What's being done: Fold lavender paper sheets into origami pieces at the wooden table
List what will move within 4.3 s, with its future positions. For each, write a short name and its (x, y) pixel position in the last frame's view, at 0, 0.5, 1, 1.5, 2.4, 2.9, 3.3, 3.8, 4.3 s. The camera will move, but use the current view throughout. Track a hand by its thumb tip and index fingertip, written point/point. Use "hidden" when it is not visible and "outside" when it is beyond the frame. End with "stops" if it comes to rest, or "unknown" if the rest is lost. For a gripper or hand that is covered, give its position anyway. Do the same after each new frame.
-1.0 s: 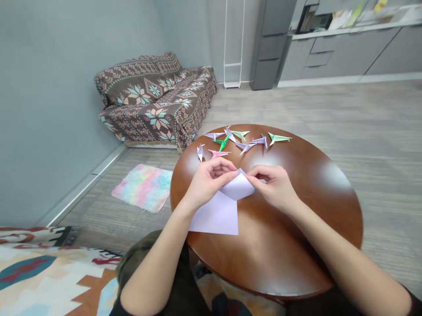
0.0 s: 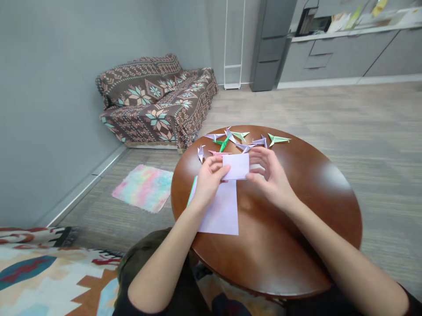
folded lavender origami paper: (236, 167) (234, 175) (237, 176) (236, 177) (245, 176) (244, 175) (245, 179) stops
left hand: (233, 166)/(224, 161) (240, 177)/(240, 171) (242, 190)/(243, 169) (240, 187)/(242, 173) (243, 174)/(232, 167) (244, 178)/(237, 170) (248, 178)/(242, 175) (246, 179)/(236, 166) (238, 174)/(244, 177)
right hand: (245, 173)/(249, 154) (235, 196)/(237, 184) (235, 191)/(237, 176) (243, 182)/(239, 181) (248, 169)/(251, 170) (247, 171)/(251, 165) (247, 172)/(252, 171) (251, 170)/(252, 171) (252, 168)/(246, 170)

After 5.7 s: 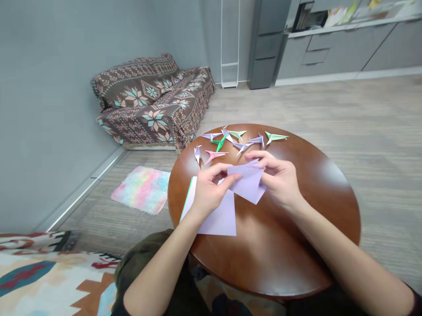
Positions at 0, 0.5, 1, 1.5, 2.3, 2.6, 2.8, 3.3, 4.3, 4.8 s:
folded lavender origami paper: (248, 182) (249, 183) (248, 182) (245, 187) (244, 194) (244, 196) (244, 196) (244, 195) (243, 188) (242, 190)
left hand: (242, 175)/(239, 173) (244, 176)/(240, 175) (244, 176)/(239, 174) (236, 172)/(235, 169) (242, 181)/(241, 183) (241, 175)/(238, 180) (242, 179)/(239, 181) (241, 181)/(238, 183) (233, 184)/(235, 188) (232, 188)/(233, 192)
right hand: (248, 170)/(251, 175) (249, 169)/(256, 173) (253, 163)/(259, 171) (242, 176)/(243, 178) (239, 184)/(238, 189) (238, 187)/(238, 192) (239, 186)/(238, 191) (239, 183)/(237, 187) (242, 186)/(242, 193) (242, 189)/(240, 194)

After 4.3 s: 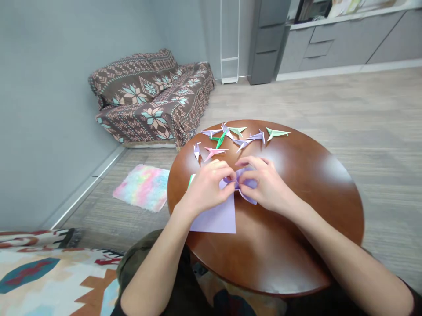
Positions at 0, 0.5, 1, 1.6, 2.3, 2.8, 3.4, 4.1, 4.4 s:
folded lavender origami paper: (243, 185) (242, 187) (237, 184) (241, 191) (241, 195) (237, 188) (228, 177) (229, 180) (230, 174)
left hand: (232, 182)/(235, 186) (232, 186)/(233, 190) (223, 176)/(226, 173) (236, 180)/(236, 181) (238, 179)/(234, 178) (237, 181)/(237, 175) (237, 179)/(231, 168) (229, 179)/(223, 170) (230, 170)/(226, 161)
right hand: (242, 184)/(242, 190) (242, 187)/(239, 192) (242, 185)/(241, 192) (240, 179)/(239, 184) (240, 180)/(237, 176) (242, 172)/(244, 179) (240, 179)/(243, 183) (240, 182)/(241, 185) (240, 175)/(241, 179)

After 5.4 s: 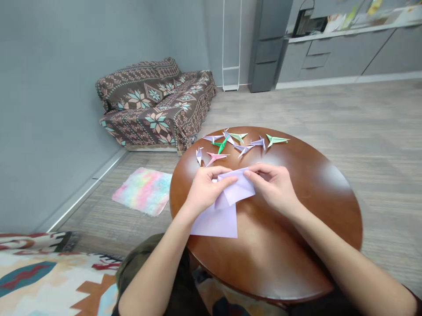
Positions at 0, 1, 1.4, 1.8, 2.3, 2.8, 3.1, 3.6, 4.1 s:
folded lavender origami paper: (236, 187) (242, 189) (244, 195) (245, 191) (245, 190) (245, 188) (245, 189) (243, 183) (235, 186)
left hand: (240, 179)/(238, 178) (235, 180)/(234, 190) (237, 191)/(236, 193) (234, 186)/(230, 191) (230, 181)/(227, 186) (236, 183)/(232, 186) (236, 179)/(232, 185) (242, 175)/(236, 178) (235, 172)/(228, 176)
right hand: (244, 173)/(243, 178) (246, 174)/(245, 180) (244, 178)/(245, 187) (247, 175)/(249, 183) (251, 171)/(252, 179) (250, 172)/(252, 181) (251, 172)/(253, 179) (256, 168)/(256, 175) (249, 173)/(251, 180)

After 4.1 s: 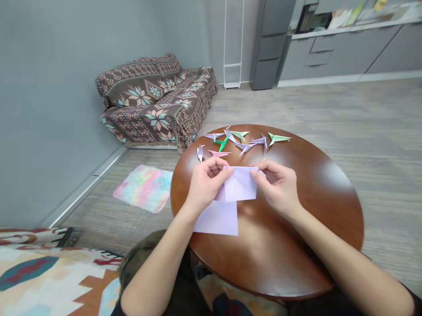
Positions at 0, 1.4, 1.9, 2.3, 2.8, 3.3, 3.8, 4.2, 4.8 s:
folded lavender origami paper: (237, 183) (246, 192) (242, 188) (240, 188) (237, 186) (237, 185) (239, 180) (239, 181) (242, 190)
left hand: (237, 170)/(230, 173) (245, 179)/(241, 179) (240, 179)/(237, 178) (235, 186)/(236, 178) (236, 189)/(239, 181) (224, 186)/(227, 174) (216, 174)/(219, 170) (223, 177)/(219, 180) (236, 192)/(232, 195)
right hand: (251, 171)/(253, 178) (244, 177)/(247, 182) (244, 186)/(241, 186) (245, 188)/(244, 190) (246, 189)/(246, 193) (248, 187)/(250, 191) (249, 180)/(250, 184) (248, 180)/(249, 185) (244, 194)/(243, 195)

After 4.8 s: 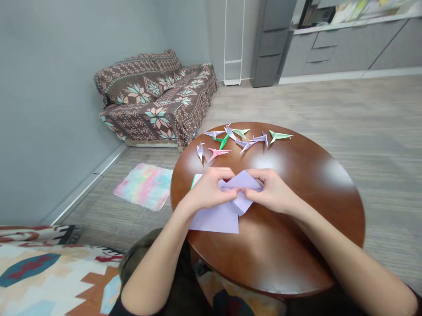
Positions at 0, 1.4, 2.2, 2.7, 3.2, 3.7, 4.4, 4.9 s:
folded lavender origami paper: (242, 188) (237, 182) (239, 170) (238, 167) (241, 170) (236, 174) (234, 181) (234, 182)
left hand: (237, 190)/(232, 193) (230, 180)/(225, 182) (244, 181)/(241, 172) (242, 172)/(239, 161) (242, 169)/(239, 165) (238, 167)/(235, 166) (241, 173)/(240, 174) (239, 171)/(239, 172)
right hand: (244, 192)/(243, 193) (248, 182)/(249, 186) (248, 168)/(257, 156) (239, 182)/(237, 168) (244, 172)/(248, 172) (240, 176)/(246, 184) (238, 178)/(242, 185) (237, 179)/(243, 187)

